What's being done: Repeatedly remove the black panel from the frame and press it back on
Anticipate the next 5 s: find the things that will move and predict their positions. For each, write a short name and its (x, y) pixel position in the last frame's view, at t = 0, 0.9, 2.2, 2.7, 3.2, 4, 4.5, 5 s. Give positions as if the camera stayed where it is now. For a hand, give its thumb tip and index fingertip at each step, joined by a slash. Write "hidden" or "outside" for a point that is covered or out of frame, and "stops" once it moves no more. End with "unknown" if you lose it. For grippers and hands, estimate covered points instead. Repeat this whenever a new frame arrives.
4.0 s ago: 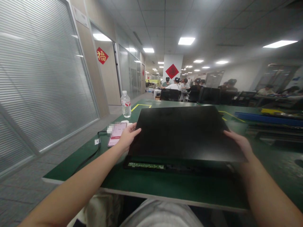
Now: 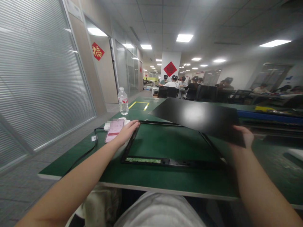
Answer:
flat black display panel: hidden (173, 131) (168, 133) (165, 132) (166, 133) (168, 134) stops
left hand: (139, 123)/(140, 122) (138, 128)/(138, 125) (138, 129)/(135, 126) (136, 129)/(134, 123) (137, 129)/(135, 125) (140, 132)/(139, 126) stops

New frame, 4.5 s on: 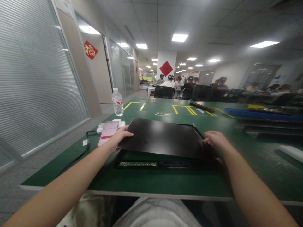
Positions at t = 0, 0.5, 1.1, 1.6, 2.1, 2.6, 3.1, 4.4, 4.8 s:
right hand: (204, 135)/(203, 134) (204, 134)/(204, 134) (205, 137)/(203, 137) (205, 138)/(202, 137) (205, 137)/(202, 137) (205, 137)/(202, 136) (205, 139)/(203, 139) (208, 145)/(201, 141) (208, 145)/(201, 141)

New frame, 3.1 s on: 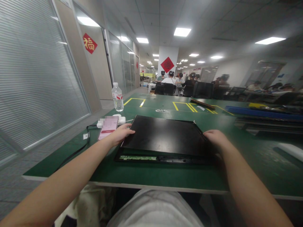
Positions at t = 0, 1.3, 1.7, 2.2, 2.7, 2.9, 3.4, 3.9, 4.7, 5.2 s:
left hand: (137, 133)/(136, 126) (137, 132)/(136, 125) (138, 133)/(136, 129) (136, 136)/(135, 132) (136, 136)/(134, 131) (136, 136)/(134, 131) (136, 136)/(134, 131) (136, 149)/(141, 135) (132, 154)/(143, 137) (133, 152)/(143, 138)
right hand: (205, 135)/(202, 135) (207, 142)/(201, 138) stops

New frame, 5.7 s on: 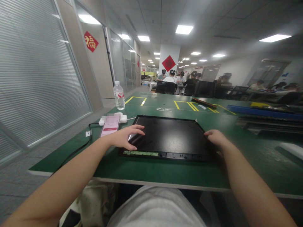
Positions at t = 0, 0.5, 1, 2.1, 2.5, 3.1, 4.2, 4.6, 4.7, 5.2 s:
left hand: (136, 148)/(144, 136) (132, 132)/(136, 130) (131, 133)/(136, 130) (131, 133)/(136, 129) (131, 133)/(135, 129) (130, 132)/(135, 129) (131, 131)/(137, 119) (132, 126)/(133, 118) (132, 126)/(133, 119) (132, 125)/(131, 120)

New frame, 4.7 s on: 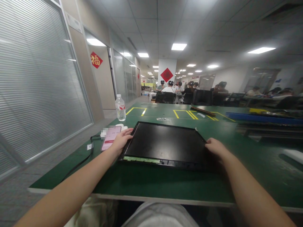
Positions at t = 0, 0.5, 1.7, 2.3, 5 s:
left hand: (133, 137)/(134, 130) (133, 136)/(132, 131) (139, 138)/(138, 135) (140, 135)/(140, 128) (143, 150)/(144, 141)
right hand: (207, 146)/(206, 145) (207, 147)/(206, 145) (207, 146)/(206, 145) (203, 141)/(204, 138) unknown

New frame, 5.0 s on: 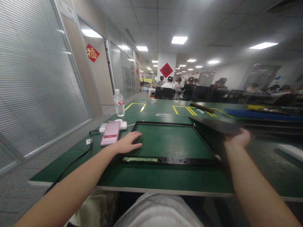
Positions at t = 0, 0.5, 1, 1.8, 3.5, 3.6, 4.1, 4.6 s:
flat black display panel: hidden hidden (219, 129) (218, 129) (172, 122) (171, 122) (171, 123) (169, 130)
left hand: (142, 145)/(144, 136) (143, 145)/(144, 137) (142, 145)/(143, 137) (142, 146)/(143, 138) (135, 126)/(137, 119) (135, 127)/(134, 117) (137, 130)/(134, 119) (139, 134)/(135, 125)

